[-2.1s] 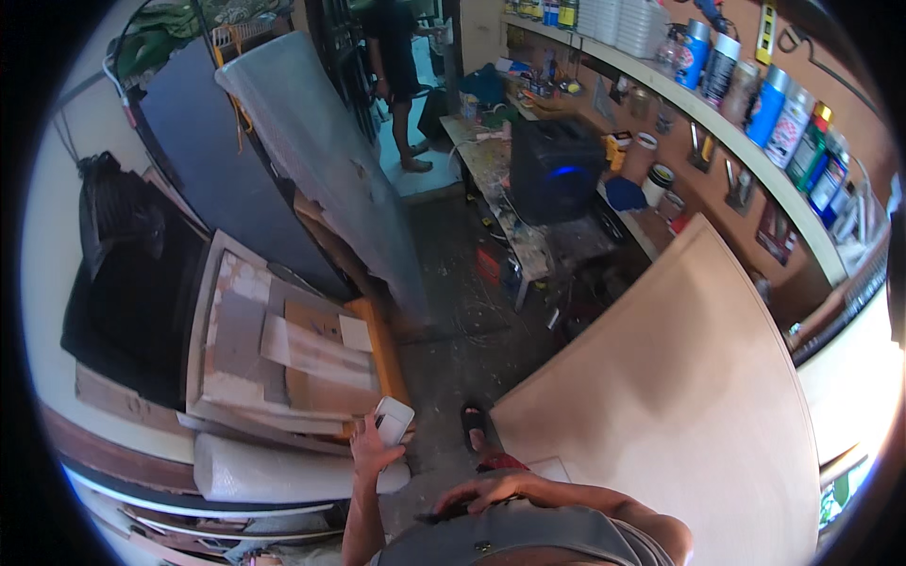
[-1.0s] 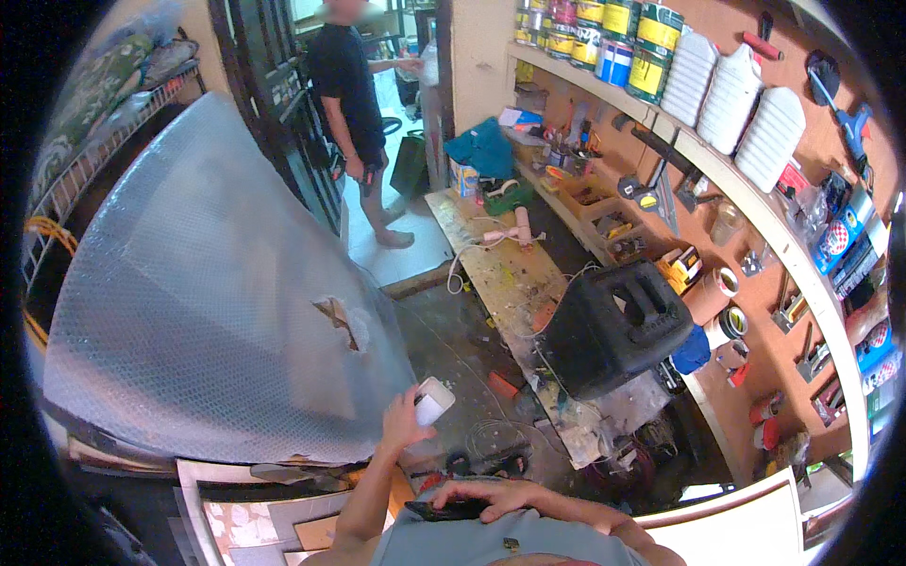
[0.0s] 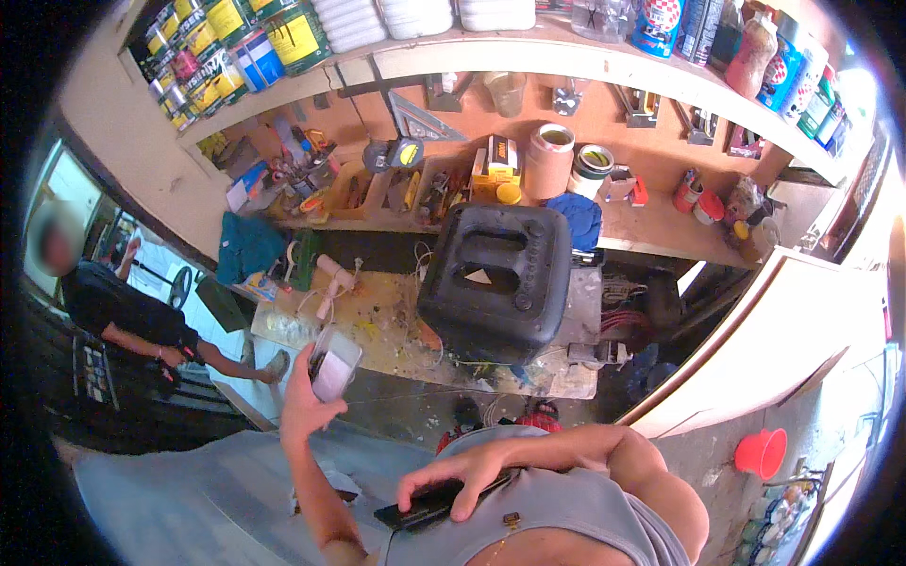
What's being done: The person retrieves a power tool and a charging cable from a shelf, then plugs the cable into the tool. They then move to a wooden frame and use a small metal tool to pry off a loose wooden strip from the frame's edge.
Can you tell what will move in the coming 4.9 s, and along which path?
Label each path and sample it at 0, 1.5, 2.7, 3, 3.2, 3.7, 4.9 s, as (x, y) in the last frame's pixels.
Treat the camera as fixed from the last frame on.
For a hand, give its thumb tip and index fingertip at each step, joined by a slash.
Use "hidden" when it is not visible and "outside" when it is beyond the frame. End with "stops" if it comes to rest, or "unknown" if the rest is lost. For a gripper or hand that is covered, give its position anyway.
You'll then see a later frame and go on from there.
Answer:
black smartphone: (439, 501) (673, 317) (736, 194) (650, 83) (597, 66) (615, 95) (718, 359)
clear phone case with white insert: (334, 365) (585, 283) (637, 116) (593, 42) (581, 40) (591, 40) (528, 26)
clear spray bottle with black trigger: (602, 18) (602, 18) (425, 97) (334, 239) (314, 277) (286, 319) (799, 144)
left hand: (341, 403)/(312, 345) (564, 293)/(637, 212) (449, 127)/(412, 68) (359, 274)/(324, 231) (338, 307)/(301, 267) (309, 342)/(285, 312) (814, 176)/(801, 121)
right hand: (466, 522)/(400, 508) (695, 340)/(641, 276) (772, 179)/(725, 122) (666, 43)/(638, 33) (606, 15)/(602, 22) (617, 37)/(609, 51) (714, 372)/(703, 315)

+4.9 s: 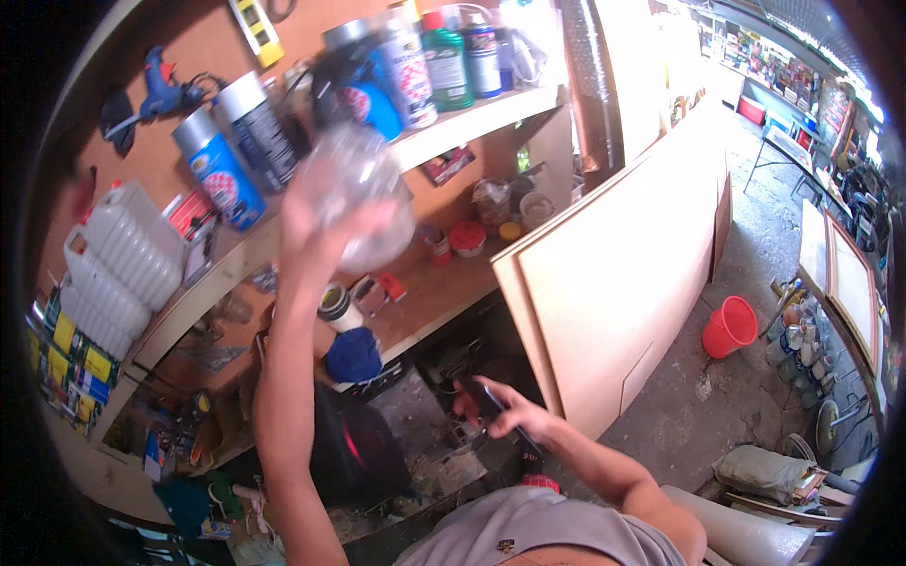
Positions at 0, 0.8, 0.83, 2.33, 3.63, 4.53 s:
black smartphone: (498, 415) (602, 427) (603, 423) (488, 448) (502, 442) (503, 440)
clear spray bottle with black trigger: (354, 191) (551, 48) (540, 44) stops
blue spray paint can: (221, 173) (221, 173) (221, 173) (231, 187) (275, 163) (288, 162)
left hand: (380, 210)/(351, 157) (561, 66)/(527, 54) (570, 68)/(535, 53) (251, 196)/(219, 187) (301, 165)/(261, 154) (237, 202)/(226, 205)
right hand: (493, 435)/(456, 387) (588, 437)/(580, 394) (591, 434)/(581, 390) (477, 470)/(453, 417) (493, 462)/(467, 409) (498, 462)/(471, 407)

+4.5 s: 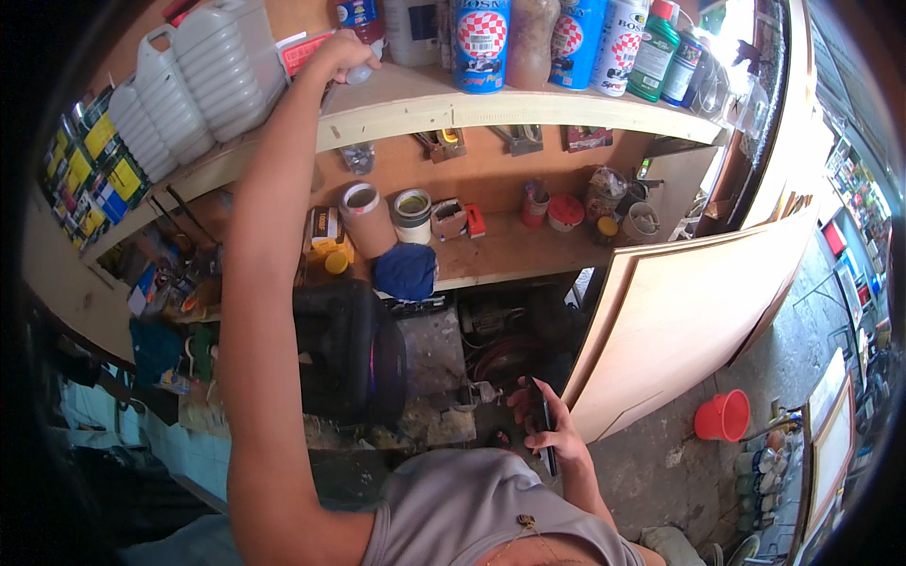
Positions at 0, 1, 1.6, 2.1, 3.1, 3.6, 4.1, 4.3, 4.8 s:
black smartphone: (542, 424) (554, 428) (548, 434) (551, 434) (421, 449) (353, 465) (346, 433) (341, 433) (317, 399)
clear phone case with white insert: (304, 98) (304, 98) (337, 92) (393, 88) hidden hidden hidden hidden hidden
small white squeeze bottle: (362, 67) (423, 44) (430, 50) stops
white charging cable: hidden hidden hidden hidden (278, 342) (283, 351) (279, 334) (280, 329) (226, 366)
left hand: (378, 64)/(361, 62) (409, 53)/(380, 25) (365, 78)/(332, 67) (417, 76)/(373, 67) (257, 395)/(261, 392) (282, 349)/(285, 342) (298, 332)/(301, 329) (299, 332)/(302, 331) (220, 369)/(226, 364)
right hand: (529, 444)/(524, 379) (544, 448)/(536, 385) (538, 453)/(530, 389) (545, 456)/(532, 391) (429, 441)/(409, 407) (355, 470)/(358, 421) (344, 437)/(355, 386) (337, 438)/(348, 384) (341, 378)/(308, 346)

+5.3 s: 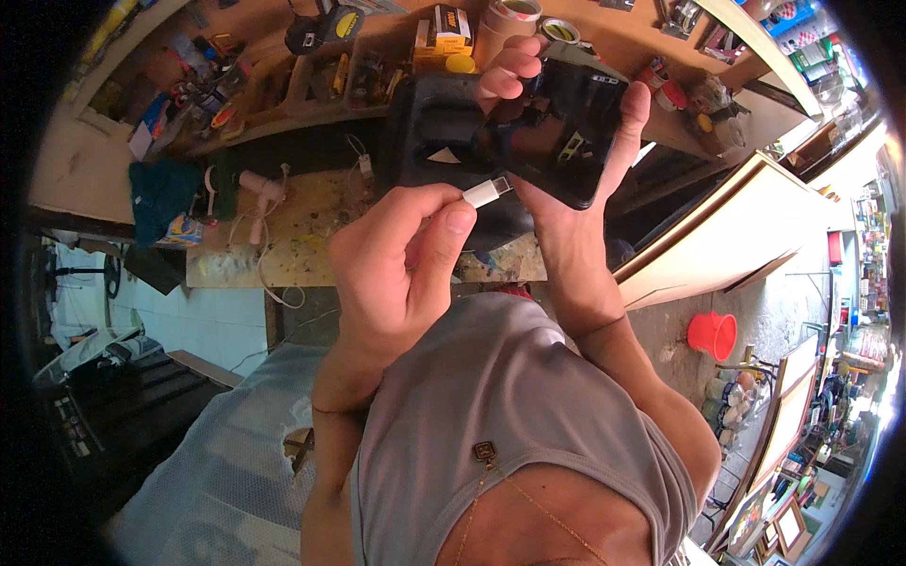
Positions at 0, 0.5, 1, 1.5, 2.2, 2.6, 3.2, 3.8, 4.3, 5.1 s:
black smartphone: (558, 127) (585, 135) (593, 154) (569, 166) (349, 106) outside outside outside outside outside
white charging cable: (483, 192) (498, 184) (492, 201) (444, 215) (325, 214) (339, 21) (488, 8) outside outside (450, 24)
left hand: (464, 208)/(455, 202) (478, 201)/(466, 203) (472, 213)/(462, 211) (465, 221)/(458, 181) (343, 128)/(342, 113) outside outside outside outside (359, 135)/(364, 116)
right hand: (661, 92)/(549, 44) (701, 149)/(631, 46) (692, 185)/(650, 68) (634, 208)/(597, 64) (496, 174)/(512, 147) (497, 183)/(512, 162) (490, 191)/(505, 166) (475, 99)/(470, 70) (495, 61)/(486, 31) (495, 15)/outside

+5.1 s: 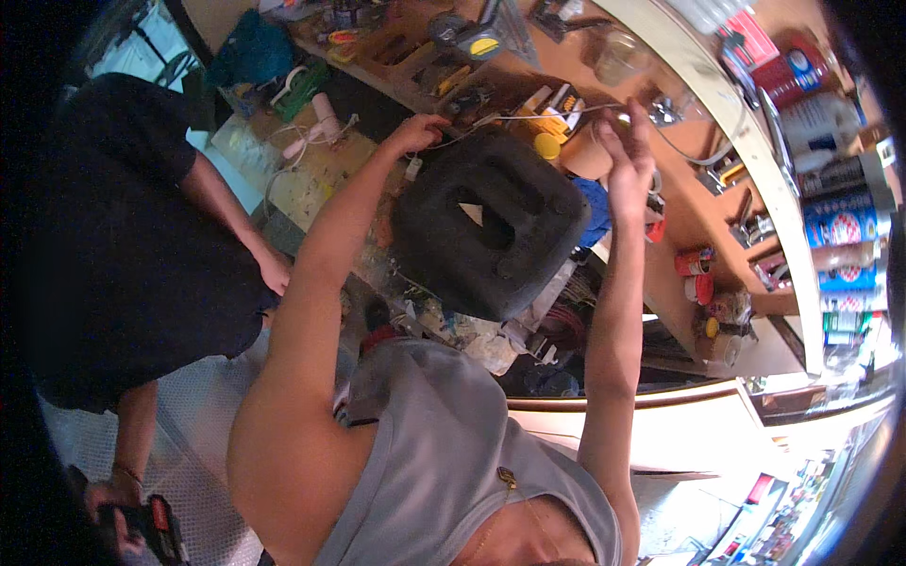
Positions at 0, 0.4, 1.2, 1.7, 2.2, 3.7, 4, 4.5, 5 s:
clear phone case with white insert: (772, 125) (772, 125) (772, 125) (772, 125) (772, 125) (797, 157) (802, 164) (816, 157) (816, 157)
white charging cable: (566, 112) (545, 109) (526, 90) (717, 152) stops
clear plastic box with red label: (746, 40) (746, 40) (746, 40) (746, 40) (746, 40) (746, 40) (746, 40) (756, 41) (725, 29)
left hand: (433, 141)/(449, 128) (425, 165)/(425, 138) (432, 128)/(430, 119) (509, 92)/(511, 76) (739, 105)/(735, 54) (741, 98)/(731, 54) (746, 99)/(733, 52) (742, 103)/(724, 39) (742, 103)/(727, 58)
right hand: (605, 131)/(630, 107) (668, 129)/(684, 106) (666, 158)/(683, 138) (647, 218)/(650, 221) (674, 260)/(677, 258) (769, 165)/(783, 168) (767, 168)/(784, 171) (778, 71)/(789, 66) (732, 25)/(744, 13)

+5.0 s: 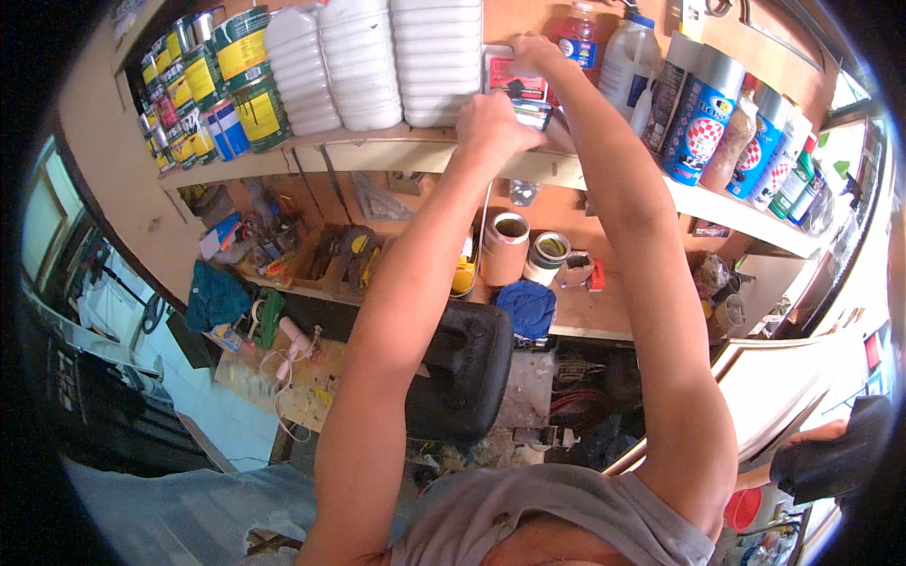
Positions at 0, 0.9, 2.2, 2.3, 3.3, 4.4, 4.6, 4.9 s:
black smartphone: (529, 116) (534, 115) (532, 120) (532, 120) (543, 114) (553, 126) (553, 126) hidden
clear plastic box with red label: (515, 76) (527, 43) (543, 71) (542, 70) (497, 57) hidden hidden hidden
left hand: (539, 143)/(508, 117) (549, 143)/(509, 118) (480, 132)/(436, 102) (486, 139)/(445, 107) (559, 134)/(501, 93) (424, 283)/(382, 245) (395, 343)/(367, 320) (418, 401)/(403, 391)
right hand: (512, 71)/(516, 48) (528, 37)/(531, 21) (557, 64)/(546, 30) (556, 63)/(544, 30) (501, 61)/(490, 58) (594, 78)/(588, 38) (668, 200)/(683, 167) (626, 375)/(633, 370)

